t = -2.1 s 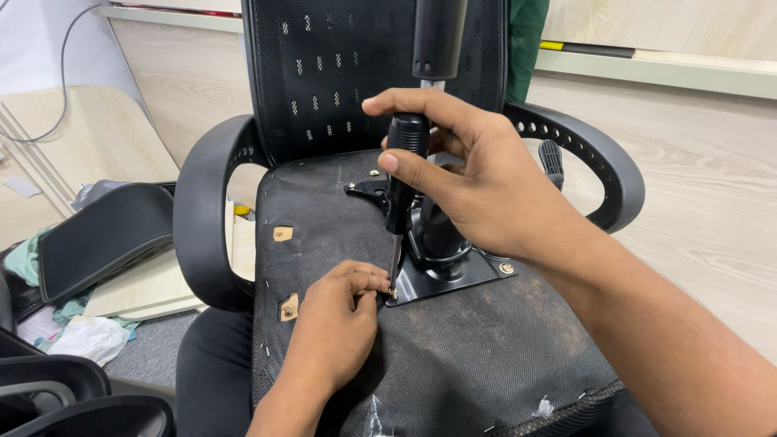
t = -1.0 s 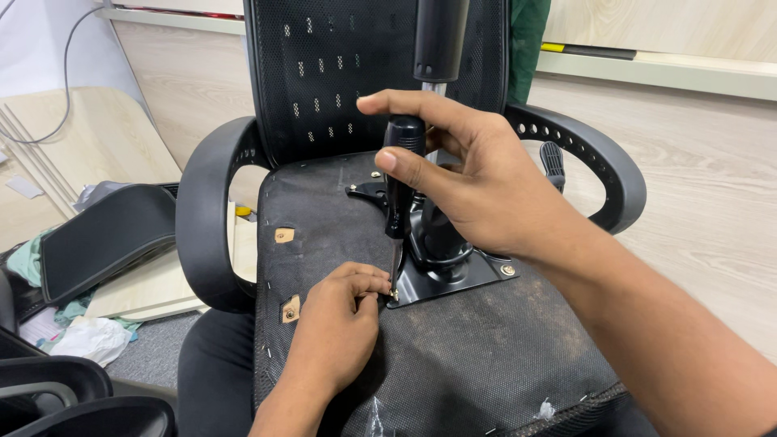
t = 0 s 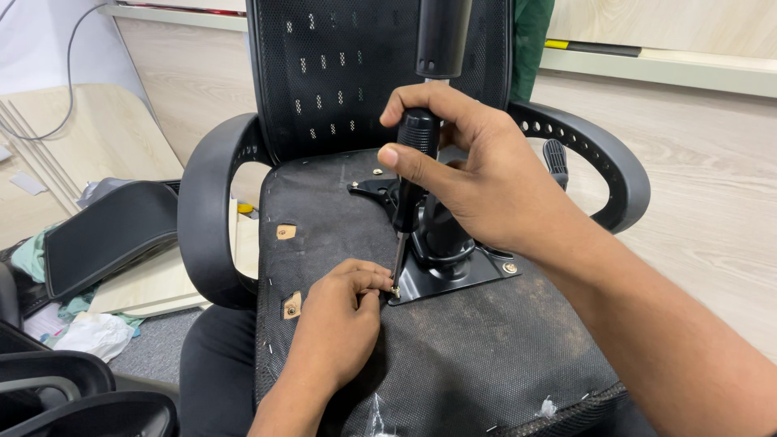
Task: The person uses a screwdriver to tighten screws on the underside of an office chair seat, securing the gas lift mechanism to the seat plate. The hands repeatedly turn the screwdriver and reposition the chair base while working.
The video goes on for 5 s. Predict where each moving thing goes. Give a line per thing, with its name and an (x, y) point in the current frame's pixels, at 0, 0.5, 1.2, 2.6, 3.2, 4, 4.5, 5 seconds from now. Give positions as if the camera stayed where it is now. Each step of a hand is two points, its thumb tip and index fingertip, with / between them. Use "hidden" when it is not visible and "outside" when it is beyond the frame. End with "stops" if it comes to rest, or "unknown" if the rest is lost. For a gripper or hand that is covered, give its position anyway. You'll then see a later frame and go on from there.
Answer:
black-handled screwdriver: (409, 200) (402, 201) (404, 199) (513, 235) (500, 248) (501, 258) (505, 261) (509, 264)
left hand: (371, 289)/(387, 286) (372, 291)/(388, 286) (370, 293)/(388, 288) (394, 294)/(396, 285) (400, 290)/(390, 290) (386, 291)/(383, 283) (395, 305)/(379, 292) (390, 303)/(386, 296)
right hand: (382, 160)/(380, 127) (379, 169)/(372, 134) (376, 171)/(375, 130) (551, 189)/(556, 173) (529, 206)/(531, 197) (525, 210)/(524, 201) stops

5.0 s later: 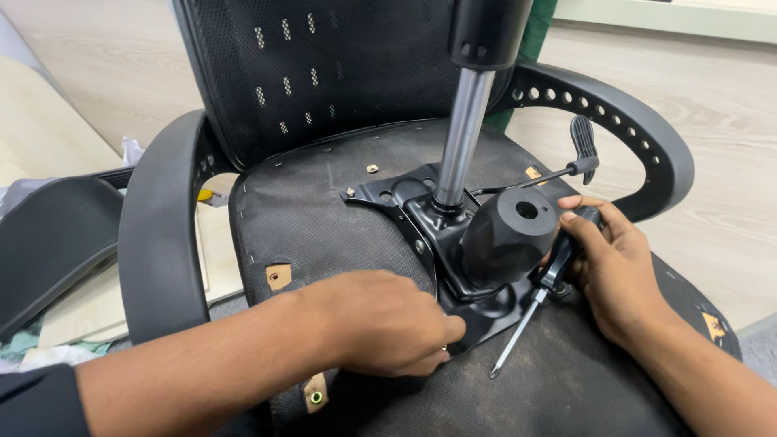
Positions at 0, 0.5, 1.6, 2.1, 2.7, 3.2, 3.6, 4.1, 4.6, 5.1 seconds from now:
black-handled screwdriver: (552, 277) (546, 284) (543, 284) (541, 287) (538, 287) stops
small brass screw: (444, 348) hidden (464, 346) hidden hidden (442, 351) (446, 353) (444, 350) hidden hidden
left hand: (438, 360)/(426, 343) (440, 362)/(416, 340) (456, 362)/(455, 338) (451, 367)/(435, 339) (452, 364)/(432, 333) (431, 351)/(456, 337) (440, 355)/(442, 338) (438, 358)/(439, 335) (417, 359)/(410, 332) (425, 340)/(411, 328)

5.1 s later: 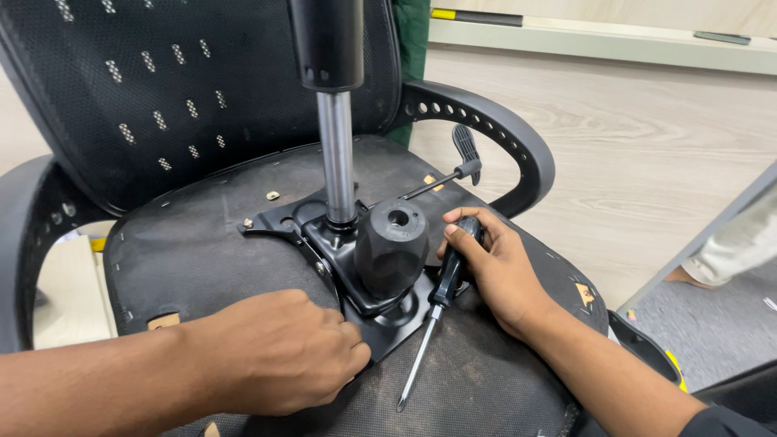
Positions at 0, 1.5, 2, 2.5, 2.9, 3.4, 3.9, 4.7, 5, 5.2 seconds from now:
left hand: (333, 371)/(319, 361) (350, 381)/(336, 368) (341, 369)/(332, 354) (341, 378)/(338, 358) (338, 371)/(326, 369) (335, 369)/(319, 376) (331, 386)/(310, 389) (349, 382)/(371, 357) (352, 378)/(359, 345) (354, 379)/(354, 342)

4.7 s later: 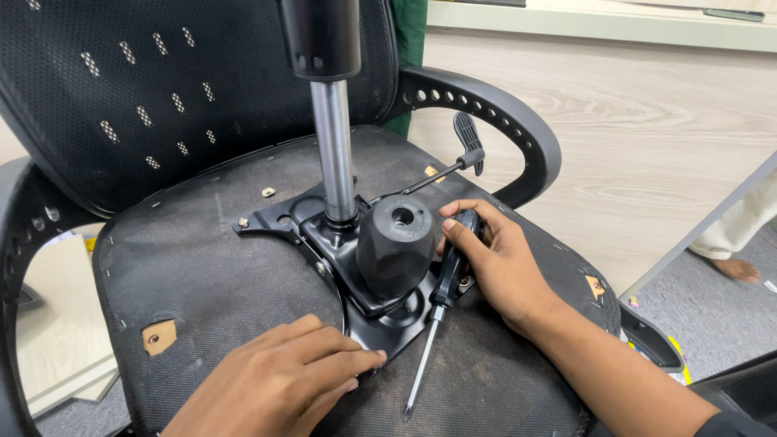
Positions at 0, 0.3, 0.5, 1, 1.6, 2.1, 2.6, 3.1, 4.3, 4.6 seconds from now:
black-handled screwdriver: (443, 293) (445, 292) (445, 292) (446, 294) (459, 257) (443, 249) (355, 311) (336, 286) (319, 339) (301, 316)
left hand: (352, 388)/(375, 361) (356, 383)/(362, 349) (357, 382)/(356, 344) (353, 374)/(344, 344) (350, 376)/(342, 334) (340, 384)/(326, 361) (349, 387)/(332, 357) (343, 386)/(322, 343) (354, 375)/(325, 351) (352, 373)/(329, 352)
right hand: (448, 223)/(440, 217) (448, 222)/(441, 217) (449, 222)/(442, 217) (449, 222)/(444, 214) (470, 209)/(479, 160) (409, 235)/(414, 105) (318, 298)/(297, 144) (300, 267)/(283, 111) (260, 348)/(202, 171) (252, 303)/(197, 159)

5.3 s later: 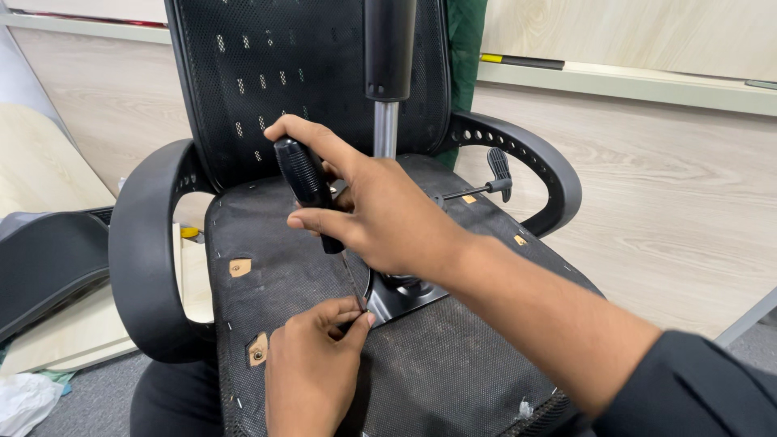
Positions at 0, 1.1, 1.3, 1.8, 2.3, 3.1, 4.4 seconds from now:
black-handled screwdriver: (324, 225) (308, 239) (313, 232) (324, 225) (321, 233) (321, 230) (342, 222)
left hand: (374, 310)/(358, 299) (376, 309)/(358, 306) (378, 307)/(360, 303) (377, 307)/(360, 310) (377, 304)/(360, 314) (376, 312)/(362, 300) (374, 310)/(359, 318)
right hand: (291, 224)/(270, 124) (263, 222)/(227, 169) (253, 223)/(236, 155) (279, 198)/(274, 165) (269, 205)/(270, 181) (269, 174)/(245, 154) (301, 192)/(290, 145)

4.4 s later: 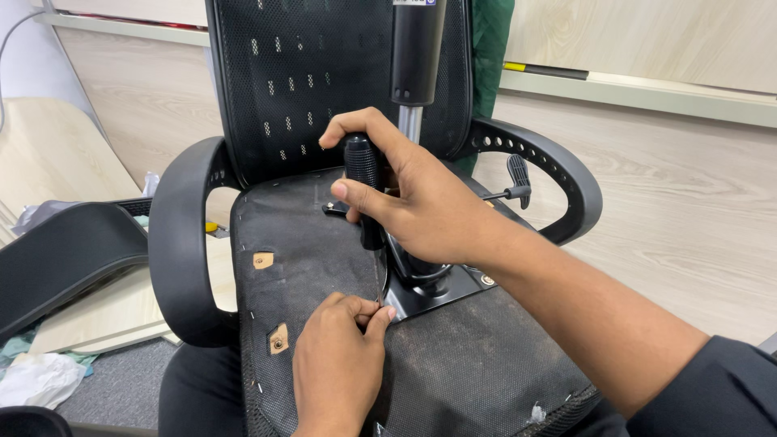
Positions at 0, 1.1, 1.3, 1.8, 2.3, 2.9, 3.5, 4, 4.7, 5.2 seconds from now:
black-handled screwdriver: (369, 221) (367, 218) (363, 225) (366, 221) (363, 224) (366, 228) (339, 225) (329, 221) (345, 230) (356, 226)
right hand: (332, 190)/(323, 145) (342, 214)/(333, 129) (334, 221)/(308, 142) (341, 187)/(318, 141) (334, 215)/(307, 155) (336, 213)/(296, 150) (292, 208)/(257, 158) (307, 218)/(270, 148) (306, 198)/(281, 159) (312, 188)/(289, 153)

